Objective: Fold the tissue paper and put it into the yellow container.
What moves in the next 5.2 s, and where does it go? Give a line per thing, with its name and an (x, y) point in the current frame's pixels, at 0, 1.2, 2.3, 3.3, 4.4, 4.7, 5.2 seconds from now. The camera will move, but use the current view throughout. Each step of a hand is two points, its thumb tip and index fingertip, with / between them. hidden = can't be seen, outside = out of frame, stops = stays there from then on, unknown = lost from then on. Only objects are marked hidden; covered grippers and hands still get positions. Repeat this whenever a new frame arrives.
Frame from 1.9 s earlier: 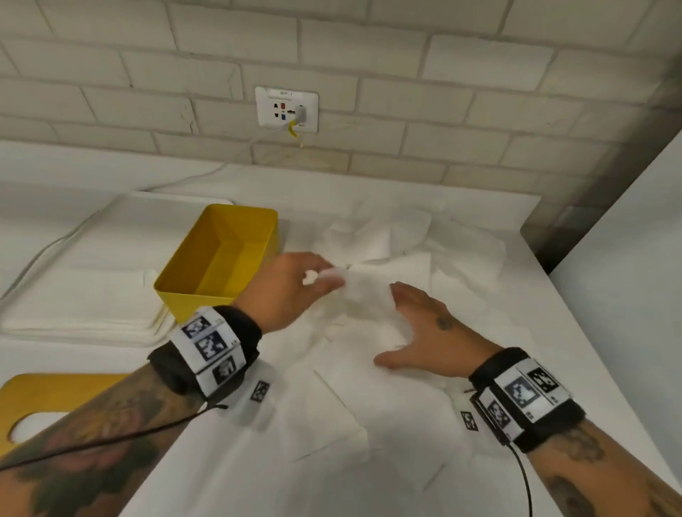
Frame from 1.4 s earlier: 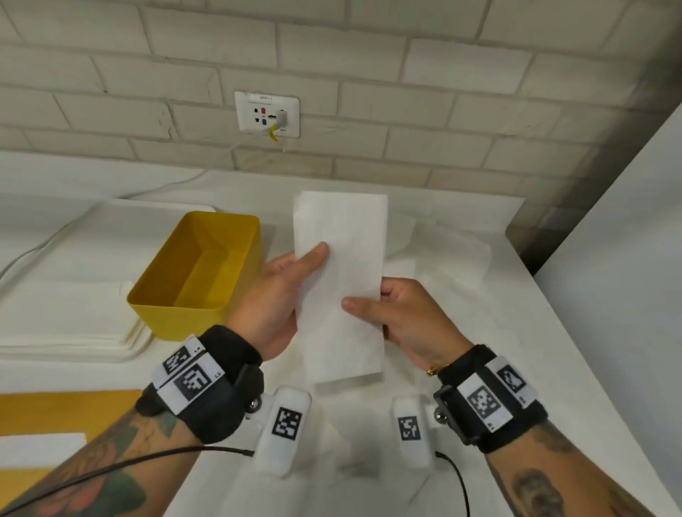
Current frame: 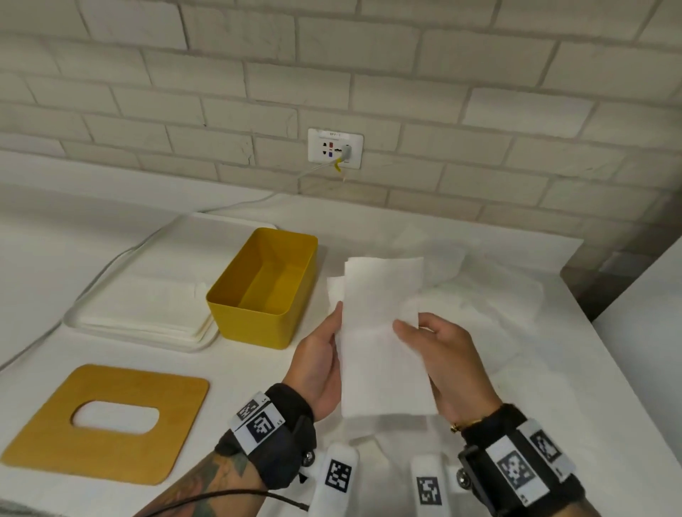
stack of folded white tissues: (378, 339) (379, 355) (405, 346) (407, 363) (413, 354) (405, 348) (369, 301)
white tissue sheet: hidden (490, 389) (416, 347) hidden hidden hidden hidden
white tissue sheet: hidden hidden hidden (534, 385) (424, 335) (413, 315) (435, 329)
left hand: (342, 307)/(373, 309) (361, 309)/(378, 312) (371, 289)/(402, 300) (395, 313)/(410, 317) (407, 300)/(421, 309) (394, 288)/(404, 293) (375, 288)/(387, 294)
right hand: (397, 324)/(392, 327) (488, 346)/(507, 372) (422, 311)/(422, 310) (557, 396)/(550, 356) (458, 315)/(460, 314) (472, 331)/(476, 330) (495, 335)/(494, 307)

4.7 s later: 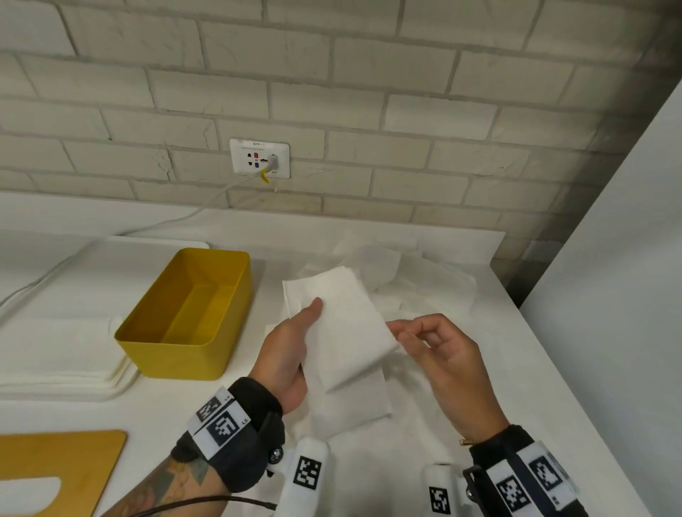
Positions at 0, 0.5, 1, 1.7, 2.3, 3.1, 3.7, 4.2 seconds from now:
stack of folded white tissues: (339, 362) (301, 318) (345, 356) (324, 344) (274, 364) (336, 329) (325, 356) (324, 349)
white tissue sheet: (350, 325) (368, 338) (349, 359) hidden hidden hidden hidden hidden
white tissue sheet: hidden hidden hidden hidden (404, 363) (335, 316) hidden hidden
left hand: (322, 302)/(337, 305) (306, 303)/(321, 307) (349, 319)/(356, 318) (309, 298)/(326, 303) (253, 316)/(265, 315) (312, 303)/(336, 300) (280, 287)/(321, 301) (312, 305)/(332, 305)
right hand: (400, 337)/(405, 336) (416, 342)/(413, 314) (384, 310)/(376, 287) (336, 366)/(360, 314) (400, 322)/(415, 342) (359, 326)/(357, 271) (351, 364)/(339, 319) (336, 346)/(343, 325)

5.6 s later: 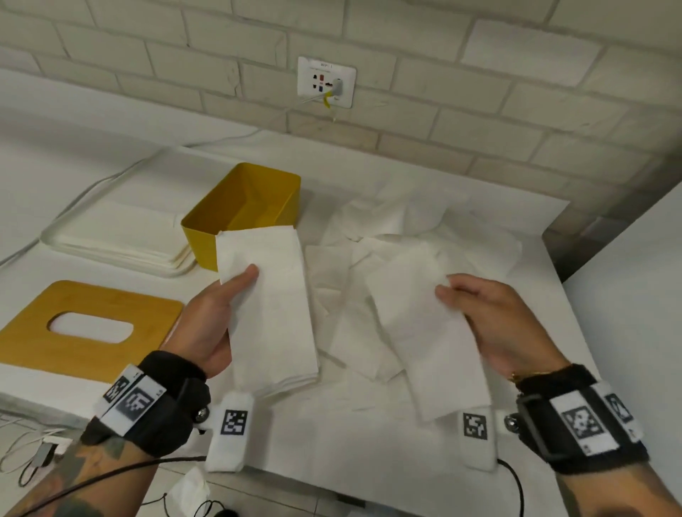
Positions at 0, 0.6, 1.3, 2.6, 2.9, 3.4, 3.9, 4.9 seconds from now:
stack of folded white tissues: (269, 309) (342, 316) (287, 298) (324, 299) (322, 300) (313, 272) (324, 273) (249, 214)
white tissue sheet: (428, 330) (354, 312) hidden hidden hidden hidden hidden hidden
left hand: (254, 267)/(265, 262) (307, 264)/(344, 273) (271, 250)/(291, 254) (298, 243)/(339, 258) (290, 233)/(333, 250) (301, 226)/(319, 224) (304, 287)/(314, 267) (197, 213)/(206, 219)
right hand: (439, 291)/(427, 292) (371, 268)/(361, 277) (322, 366)/(328, 358) (349, 277)/(346, 271) (346, 276)/(344, 267) (336, 337)/(359, 313) (358, 206)/(359, 207) (280, 184)/(276, 181)

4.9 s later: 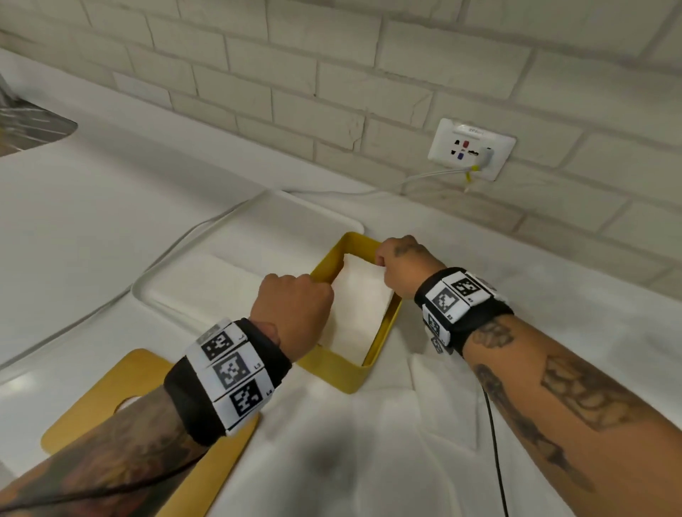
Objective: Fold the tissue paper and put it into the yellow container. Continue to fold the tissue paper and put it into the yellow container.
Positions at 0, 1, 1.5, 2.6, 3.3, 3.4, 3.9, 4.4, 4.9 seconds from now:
stack of folded white tissues: hidden (446, 398) (495, 397) (451, 475) (457, 481) (467, 472) (542, 460) (536, 495) outside
left hand: (299, 306)/(308, 317) (419, 424)/(415, 425) (465, 498)/(461, 424) (447, 417)/(467, 396) (454, 420)/(464, 394) (465, 410)/(477, 388) (548, 436)/(566, 430) (560, 483)/(561, 436) (579, 484)/(581, 459)
right hand: (393, 268)/(386, 259) (472, 394)/(495, 426) (521, 412)/(541, 426) outside outside outside outside outside/(658, 493) outside

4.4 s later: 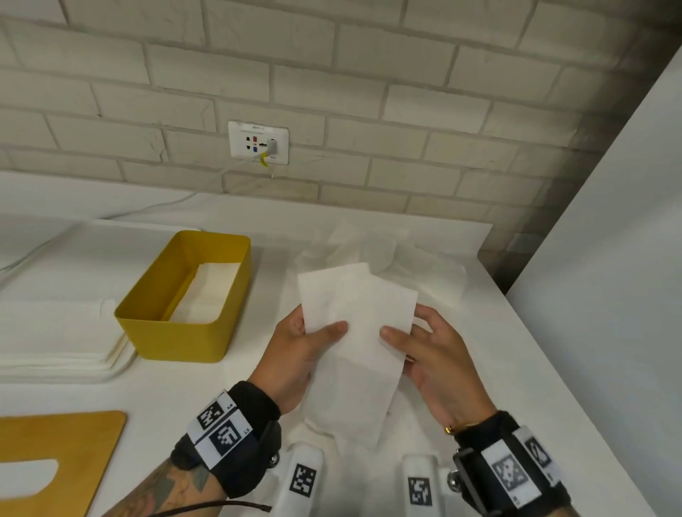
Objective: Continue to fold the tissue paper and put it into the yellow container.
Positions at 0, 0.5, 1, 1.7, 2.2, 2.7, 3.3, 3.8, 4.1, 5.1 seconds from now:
stack of folded white tissues: (339, 341) (353, 358) (347, 346) (357, 347) (351, 345) (346, 342) (348, 326) (345, 326) (344, 318) (345, 307)
white tissue sheet: (368, 352) (375, 314) (365, 319) (369, 330) (359, 334) (357, 331) (356, 320) (354, 326) (355, 316) (352, 305)
left hand: (345, 324)/(346, 302) (343, 312)/(349, 304) (316, 287)/(342, 286) (336, 298)/(354, 307) (334, 292)/(355, 299) (324, 290)/(343, 295) (333, 272)/(356, 283) (333, 288)/(345, 277) (328, 279)/(341, 267) (329, 278)/(342, 267)
right hand: (387, 329)/(395, 306) (400, 314)/(390, 304) (376, 327)/(380, 309) (369, 296)/(367, 279) (352, 284)/(356, 278) (362, 280)/(363, 275) (344, 268)/(346, 266) (367, 294)/(363, 257) (381, 286)/(385, 270) (377, 282)/(383, 269)

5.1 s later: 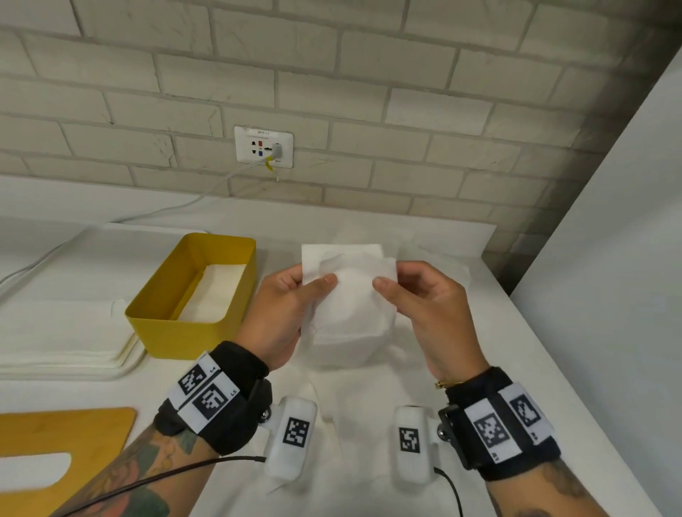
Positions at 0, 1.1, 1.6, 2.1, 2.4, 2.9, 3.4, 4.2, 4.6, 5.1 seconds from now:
stack of folded white tissues: (347, 306) (344, 311) (343, 329) (339, 314) (305, 293) (307, 334) (315, 341) (345, 345) (332, 332) (327, 345)
white tissue sheet: hidden hidden hidden hidden hidden (418, 324) (405, 260) (347, 345) hidden hidden
left hand: (331, 278)/(344, 267) (331, 274)/(345, 270) (335, 293)/(346, 293) (330, 264)/(340, 256) (298, 254)/(308, 251) (301, 293)/(311, 287) (312, 298)/(322, 296) (330, 295)/(348, 300) (318, 293)/(335, 292) (314, 303)/(328, 297)
right hand: (379, 281)/(384, 268) (365, 267)/(367, 271) (378, 272)/(366, 284) (349, 317)/(344, 312) (345, 365)/(335, 381) (409, 326)/(421, 332) (454, 242)/(455, 191) (362, 297)/(364, 289) (354, 339)/(358, 337) (488, 340)/(491, 350)

